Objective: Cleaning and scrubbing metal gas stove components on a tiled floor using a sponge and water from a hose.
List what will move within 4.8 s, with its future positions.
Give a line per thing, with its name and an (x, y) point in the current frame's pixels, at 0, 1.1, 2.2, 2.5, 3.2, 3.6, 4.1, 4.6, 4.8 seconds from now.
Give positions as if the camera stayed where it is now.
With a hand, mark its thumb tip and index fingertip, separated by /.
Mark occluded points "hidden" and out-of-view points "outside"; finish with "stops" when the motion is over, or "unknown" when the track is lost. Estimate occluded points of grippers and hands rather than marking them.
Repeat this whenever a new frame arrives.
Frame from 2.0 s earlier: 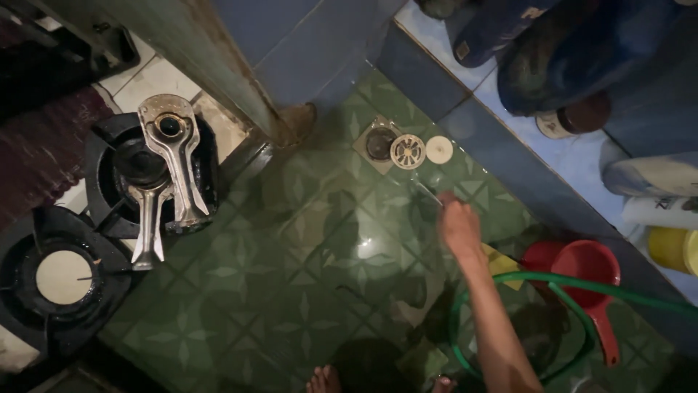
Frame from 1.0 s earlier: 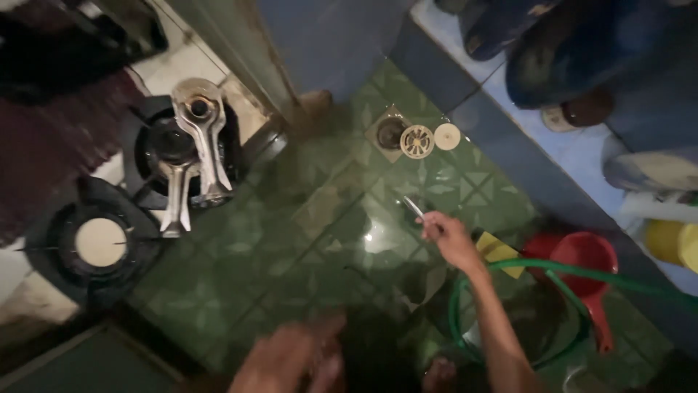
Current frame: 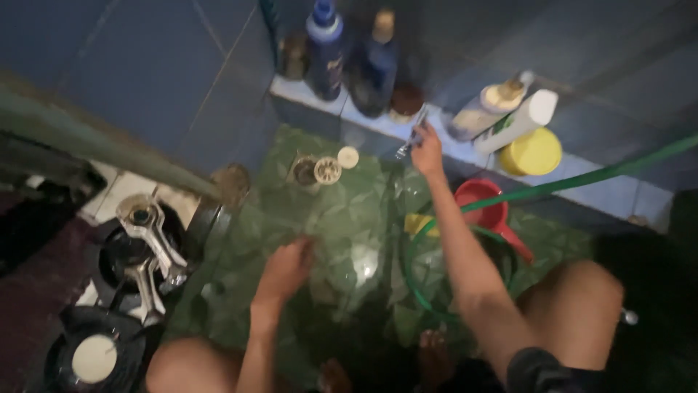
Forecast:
metal fork: (412, 133) (431, 138) (410, 120) stops
black square stove grate: (94, 356) (94, 356) (94, 356) (94, 356) (94, 356) (94, 356) (94, 356) outside outside
left hand: (312, 249)/(313, 239) (318, 261)/(318, 249) (448, 252)/(450, 243) (436, 245)/(438, 235) (312, 301)/(318, 288) outside (26, 389)/outside outside outside
right hand: (420, 137)/(418, 124) (424, 141)/(452, 126) unknown

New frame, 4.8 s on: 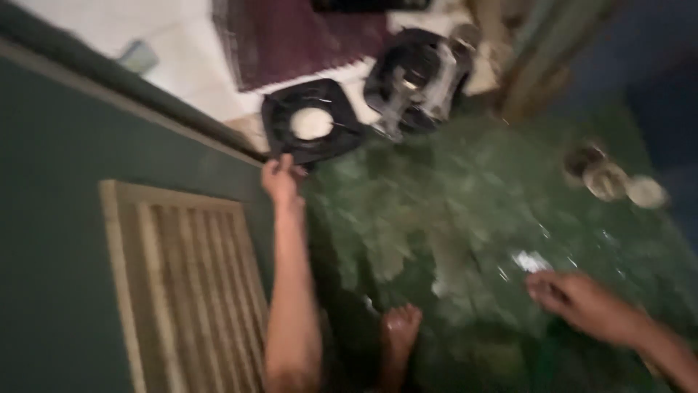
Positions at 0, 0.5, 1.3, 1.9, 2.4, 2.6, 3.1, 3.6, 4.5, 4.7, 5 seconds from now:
black square stove grate: (312, 122) (372, 192) (502, 257) (551, 266) (551, 266) (551, 266) (551, 266) (551, 266) (551, 266) (532, 240) (522, 238)
green water hose: outside outside outside (679, 342) (639, 366) (635, 350) (624, 339) (611, 322) (602, 342) stops
green scouring pad: (469, 354) (469, 354) (469, 354) (452, 348) (437, 342) (439, 323) (464, 275) (462, 274) (456, 285) (448, 294) (454, 287)
left hand: (286, 155)/(281, 160) (336, 226)/(328, 223) (449, 257)/(444, 249) (503, 380)/(545, 384) (490, 367)/(505, 359) (516, 344)/(520, 336) (530, 298)/(524, 306) (522, 292)/(516, 291) (487, 307)/(494, 284) (479, 312)/(480, 293) (476, 306)/(467, 289)
right hand: (535, 298)/(527, 281) (641, 364)/(629, 351) outside outside outside outside outside outside (559, 310)/(559, 301) (532, 265)/(531, 256) (531, 272)/(529, 263)

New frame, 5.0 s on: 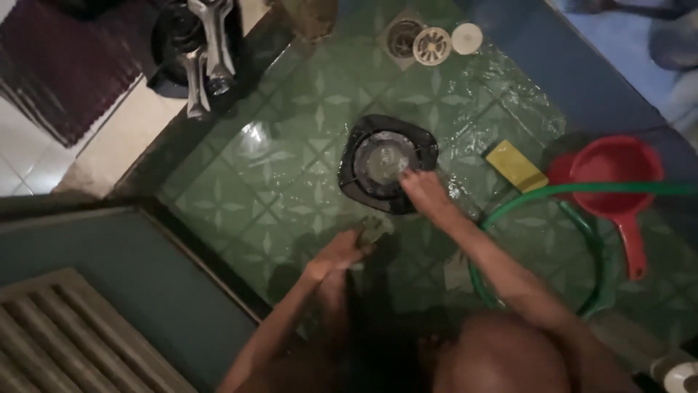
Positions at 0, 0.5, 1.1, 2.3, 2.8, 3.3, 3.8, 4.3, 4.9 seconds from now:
black square stove grate: (387, 163) (376, 174) (366, 180) stops
silver burner tube with open head: (215, 33) (215, 33) (215, 33) (197, 36) (129, 28) (120, 46) (112, 140) (133, 153) (133, 153)
silver burner tube with black head: (193, 72) (193, 72) (193, 72) (197, 86) (199, 98) (198, 109) (210, 93) (203, 113) (199, 114)
green scouring pad: (373, 231) (352, 240) (306, 238) (297, 252) stops
left hand: (373, 248)/(366, 235) (350, 236)/(338, 223) (289, 231)/(294, 222) (161, 132)/(178, 138) (157, 144)/(177, 146) (153, 155)/(175, 159) (176, 143)/(191, 146) (154, 153)/(177, 156) (140, 163)/(162, 163)
right hand: (412, 187)/(407, 180) (416, 173)/(414, 168) (348, 159)/(345, 150) (175, 84)/(190, 91) (124, 82)/(150, 81) (109, 94)/(135, 96) (98, 168)/(114, 156) (143, 113)/(119, 77) (134, 114)/(117, 94)

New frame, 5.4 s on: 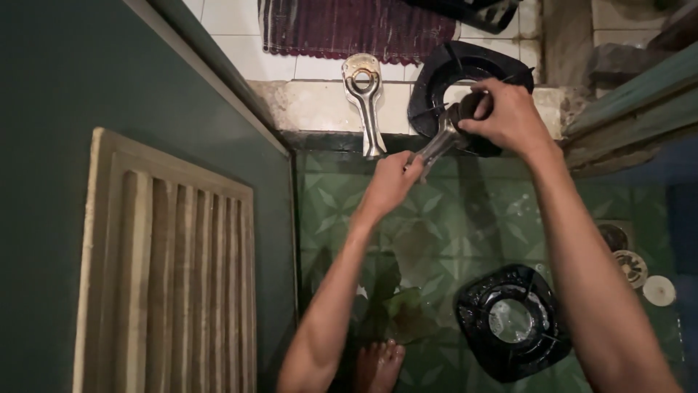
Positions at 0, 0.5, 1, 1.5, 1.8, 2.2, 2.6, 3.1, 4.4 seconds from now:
black square stove grate: (511, 322) (511, 322) (511, 322) (511, 322) (511, 322) (511, 322) (511, 322) (535, 337) (533, 346)
black square stove grate: (469, 96) (469, 96) (469, 96) (469, 96) (474, 94) (491, 120) outside outside outside
silver burner tube with black head: (447, 135) (369, 125) (303, 107) (305, 110) (303, 103) stops
small black burner ring: (476, 106) (381, 85) (336, 117) (331, 113) (337, 102) stops
left hand: (419, 157)/(417, 167) (348, 157)/(357, 161) (300, 144)/(310, 145) (299, 141)/(316, 144) (293, 158)/(315, 154) (355, 211)/(367, 212) (492, 307)/(493, 297) (490, 324)/(494, 322) outside
right hand: (464, 126)/(474, 89) (377, 103)/(374, 59) (334, 129)/(318, 95) (340, 130)/(336, 103) (487, 123)/(504, 111) (540, 154)/(544, 149) outside outside outside

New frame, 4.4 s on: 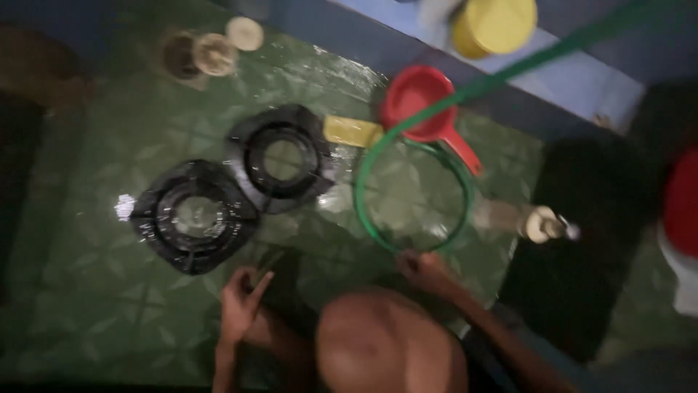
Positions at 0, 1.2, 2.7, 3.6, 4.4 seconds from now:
green water hose: (398, 130) (398, 130) (398, 130) (398, 130) (371, 154)
green scouring pad: (203, 299) (203, 299) (370, 267) (497, 223) (347, 218)
left hand: (267, 279)/(260, 272) (184, 263)/(185, 254) (382, 270)/(380, 245) (496, 193)/(517, 201) (307, 216)/(336, 195)
right hand: (403, 263)/(404, 262) (459, 205)/(464, 193) (598, 247)/(576, 235) (594, 251)/(591, 230) (439, 222)/(446, 207)

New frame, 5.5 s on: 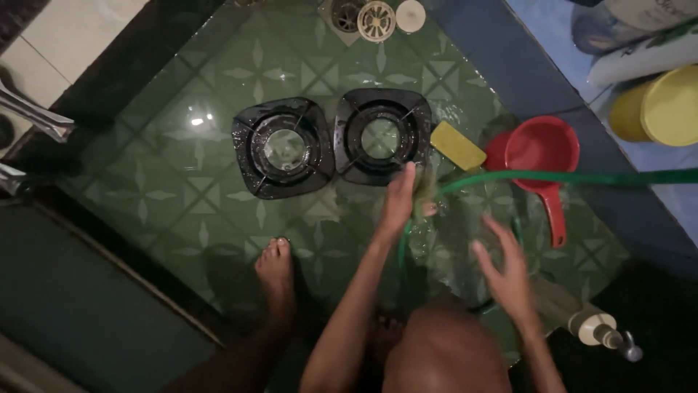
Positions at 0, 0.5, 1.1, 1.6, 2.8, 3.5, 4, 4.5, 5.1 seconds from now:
green scouring pad: (423, 194) (407, 171) (330, 149) (200, 173) (362, 90) (677, 218) outside outside hidden
yellow sponge: (458, 146) (458, 146) (458, 146) (458, 146) (458, 146) (458, 146) (458, 146) (458, 146) (476, 97)
left hand: (412, 167)/(430, 180) (345, 194)/(354, 184) (307, 196)/(322, 186) (240, 213)/(249, 200) (239, 195)/(239, 189) (278, 183)/(282, 177) (292, 165)/(299, 159) (289, 164)/(293, 159) (247, 187)/(230, 174)
right hand: (480, 244)/(490, 217) (400, 136)/(396, 142) (316, 134)/(324, 138) (198, 181)/(220, 173) (357, 90)/(361, 97) (680, 203)/(679, 201) unknown

